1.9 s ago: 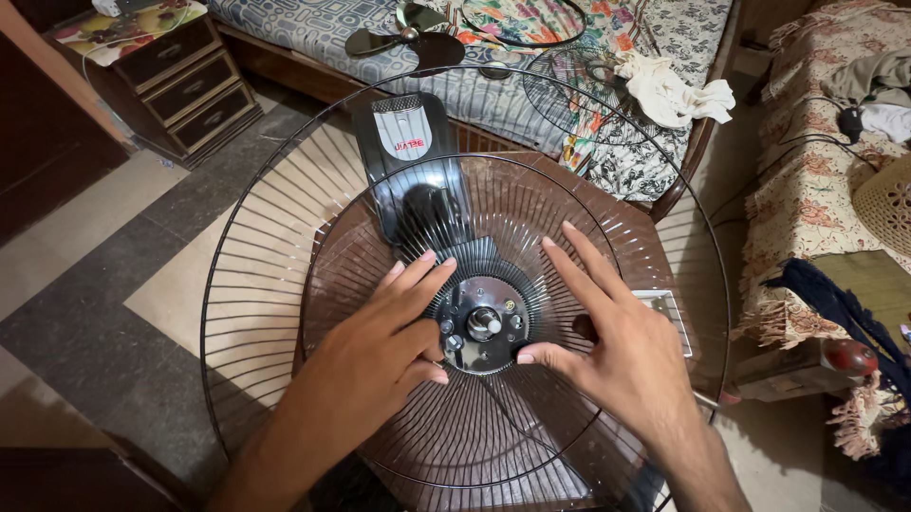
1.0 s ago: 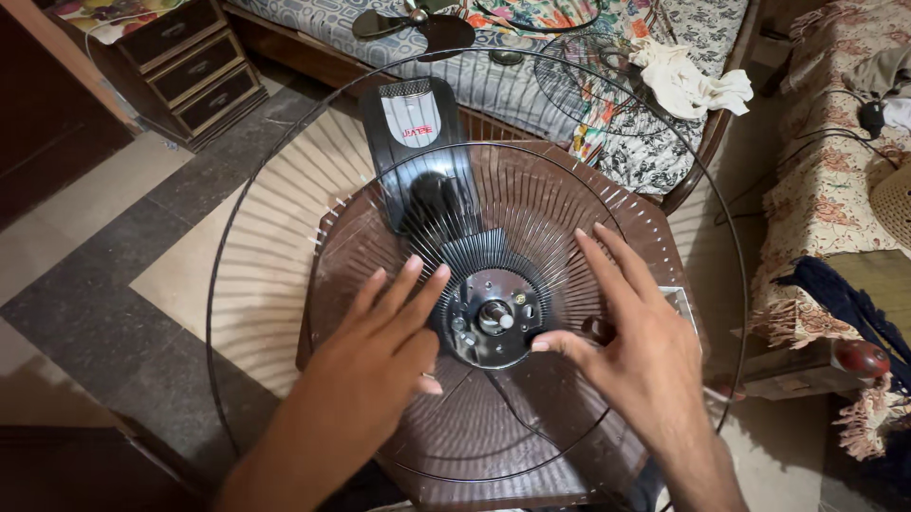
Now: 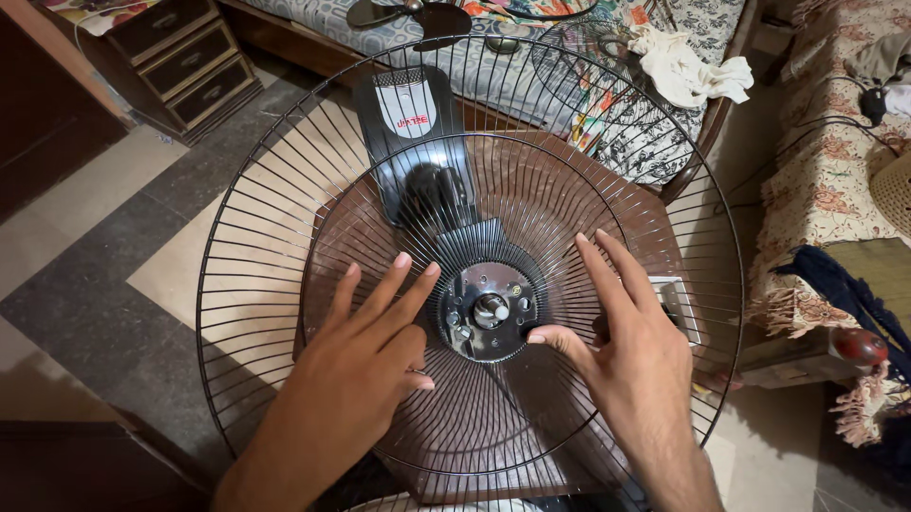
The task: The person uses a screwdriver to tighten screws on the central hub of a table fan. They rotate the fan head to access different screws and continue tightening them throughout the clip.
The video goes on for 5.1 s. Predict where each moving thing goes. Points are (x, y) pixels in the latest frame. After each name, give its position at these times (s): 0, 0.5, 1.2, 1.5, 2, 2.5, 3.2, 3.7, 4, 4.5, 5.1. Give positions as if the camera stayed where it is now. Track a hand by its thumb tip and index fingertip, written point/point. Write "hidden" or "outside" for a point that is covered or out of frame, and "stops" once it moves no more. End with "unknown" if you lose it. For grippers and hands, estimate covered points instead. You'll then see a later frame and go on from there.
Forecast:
brown-handled screwdriver: (602, 329) (601, 329) (604, 331) (603, 333) (607, 318) (599, 286) (601, 303) (607, 303) (603, 282) (725, 275) (582, 332)
left hand: (439, 387)/(405, 372) (437, 372)/(408, 356) (435, 378)/(405, 361) (433, 377)/(404, 361) (442, 391)/(410, 379) (469, 413)/(426, 410) (456, 368)/(443, 336) (474, 369)/(451, 336) (469, 387)/(440, 362) (463, 376)/(440, 360) (477, 385)/(448, 369)
right hand: (530, 339)/(592, 240) (529, 336)/(595, 241) (530, 339)/(597, 240) (532, 337)/(599, 242) (536, 332)/(581, 227) (547, 315)/(551, 206) (533, 302)/(596, 225) (542, 343)/(587, 210) (549, 322)/(567, 195) (546, 291)/(570, 229) (523, 388)/(574, 232)

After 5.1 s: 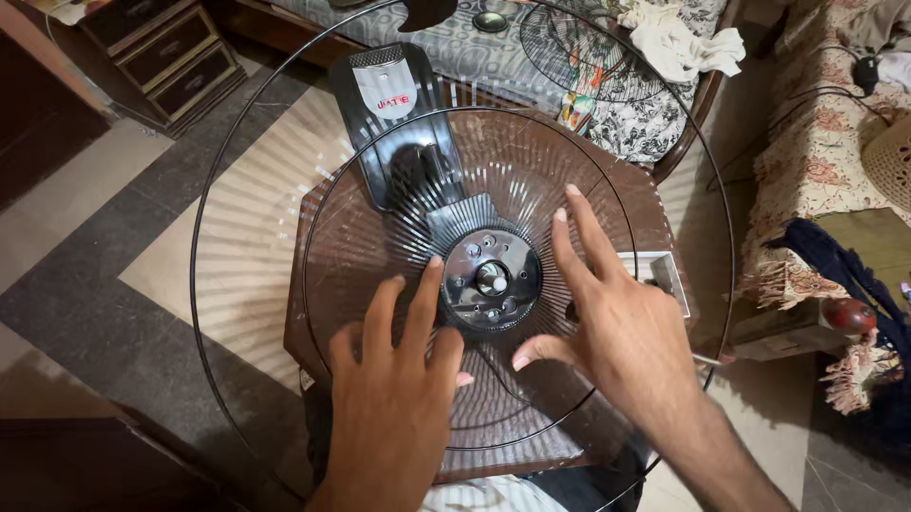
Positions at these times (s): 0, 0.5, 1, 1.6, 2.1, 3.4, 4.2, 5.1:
brown-handled screwdriver: (575, 311) (582, 270) (597, 278) hidden hidden (600, 272) (598, 292) (600, 324)
left hand: (470, 368)/(440, 353) (460, 359)/(441, 336) (491, 379)/(458, 353) (478, 359)/(445, 339) (481, 359)/(451, 351) (473, 395)/(426, 402) (441, 388)/(404, 385) (413, 373)/(374, 362)
right hand: (518, 370)/(565, 209) (539, 325)/(525, 182) (545, 307)/(567, 191) (509, 357)/(559, 199) (520, 338)/(542, 188) (543, 268)/(596, 192) (551, 273)/(601, 203) (548, 308)/(646, 226)

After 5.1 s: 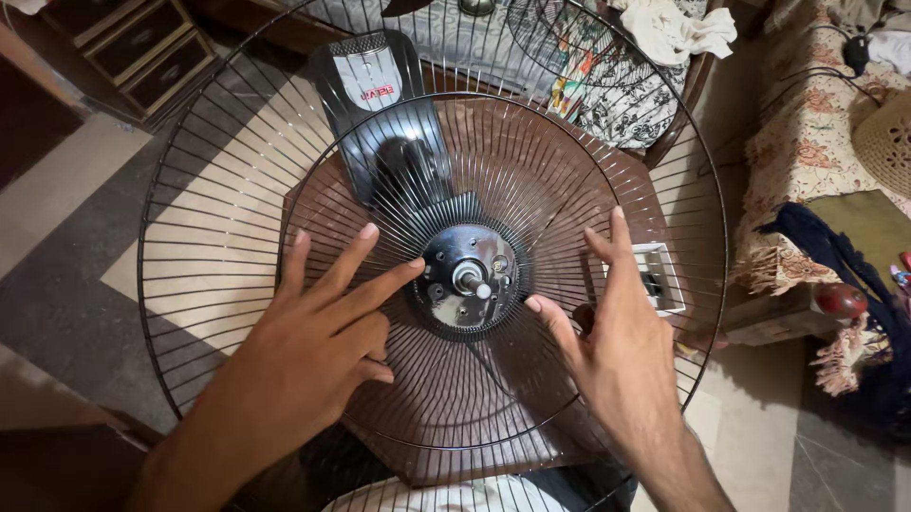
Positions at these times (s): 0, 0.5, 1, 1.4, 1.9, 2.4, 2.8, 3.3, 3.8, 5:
left hand: (396, 374)/(354, 363) (391, 375)/(350, 358) (388, 379)/(351, 365) (389, 379)/(351, 363) (395, 378)/(353, 362) (406, 306)/(412, 291) (428, 277)/(445, 256) (454, 259)/(454, 246) (445, 236)/(472, 215) (445, 252)/(451, 231)
right hand: (533, 304)/(630, 218) (521, 316)/(538, 219) (524, 317)/(538, 223) (522, 317)/(539, 222) (518, 313)/(538, 223) stops

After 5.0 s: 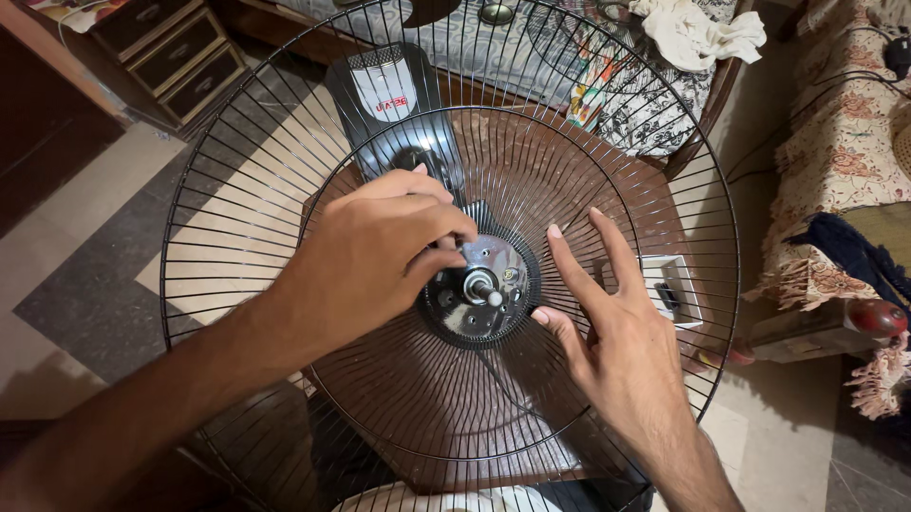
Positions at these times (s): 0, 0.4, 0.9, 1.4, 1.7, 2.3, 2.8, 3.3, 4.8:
left hand: (460, 259)/(466, 239) (454, 262)/(457, 252) (444, 265)/(461, 258) (459, 263)/(458, 250) (458, 270)/(456, 258) (459, 273)/(460, 261) (447, 285)/(448, 258) (455, 271)/(456, 261) (438, 298)/(470, 248)
right hand: (531, 314)/(552, 225) (537, 315)/(554, 223) (536, 315)/(554, 223) (536, 315)/(552, 224) (535, 316)/(553, 224) (537, 314)/(553, 222) (538, 313)/(559, 220) (536, 313)/(559, 220) (690, 259)/(701, 219)

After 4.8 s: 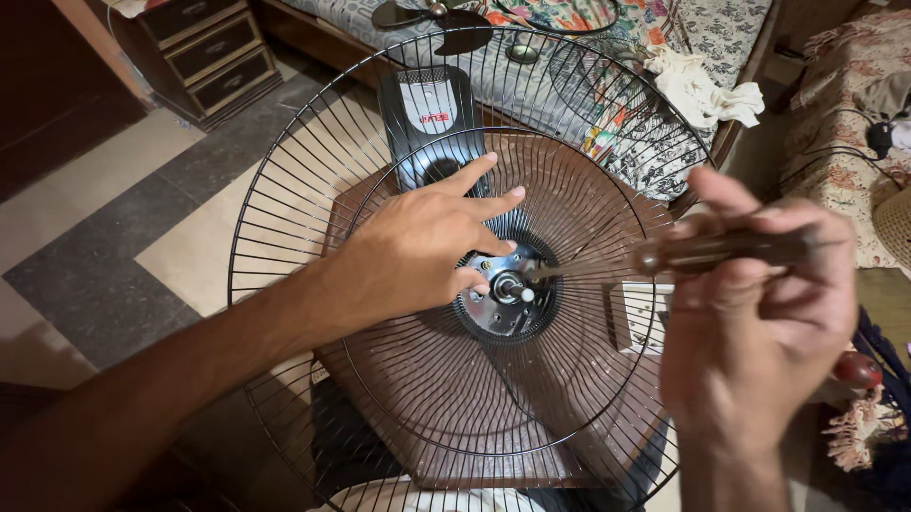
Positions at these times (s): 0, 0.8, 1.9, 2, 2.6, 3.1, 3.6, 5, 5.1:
brown-handled screwdriver: (669, 259) (594, 276) (623, 283) (659, 279) (510, 293) (520, 305) (512, 304) (593, 312) (592, 313)
right hand: (742, 273)/(749, 244) (616, 278)/(645, 242) (665, 292)/(698, 264) (704, 287)/(737, 258) (494, 313)/(510, 275) (494, 301)/(504, 288) (486, 309)/(499, 286) (564, 296)/(576, 285) (561, 299)/(575, 288)

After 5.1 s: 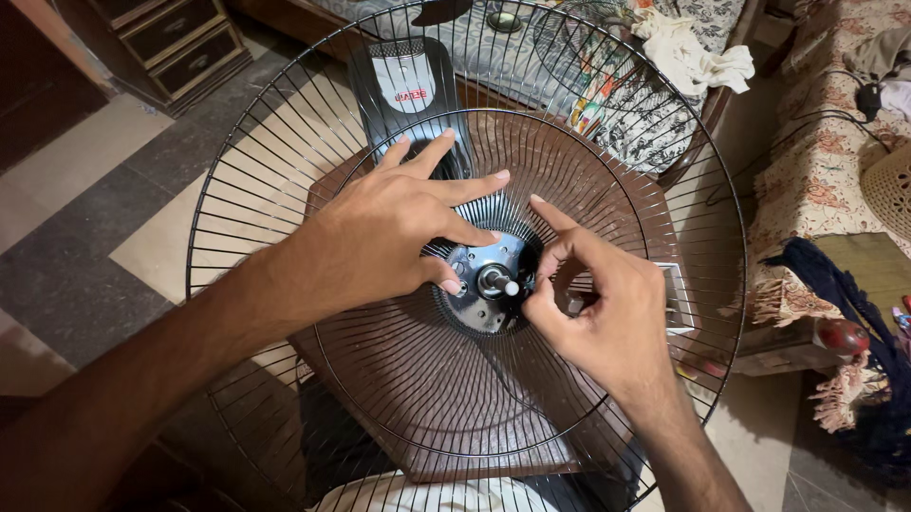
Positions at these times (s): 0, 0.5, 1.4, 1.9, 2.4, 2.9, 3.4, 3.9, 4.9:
brown-handled screwdriver: (576, 300) (573, 299) (563, 295) (569, 298) (565, 296) (571, 292) (608, 269) (576, 274) (546, 282)
small metal screw: (530, 284) (527, 280) (524, 277) (524, 278) (524, 276) (526, 273) (521, 262) (517, 252) hidden
right hand: (544, 287)/(558, 275) (540, 285)/(555, 272) (533, 278)/(542, 267) (540, 284)/(548, 271) (536, 280)/(543, 266) (538, 280)/(547, 268) (565, 244)/(562, 239) (530, 264)/(523, 237) (508, 263)/(504, 243)

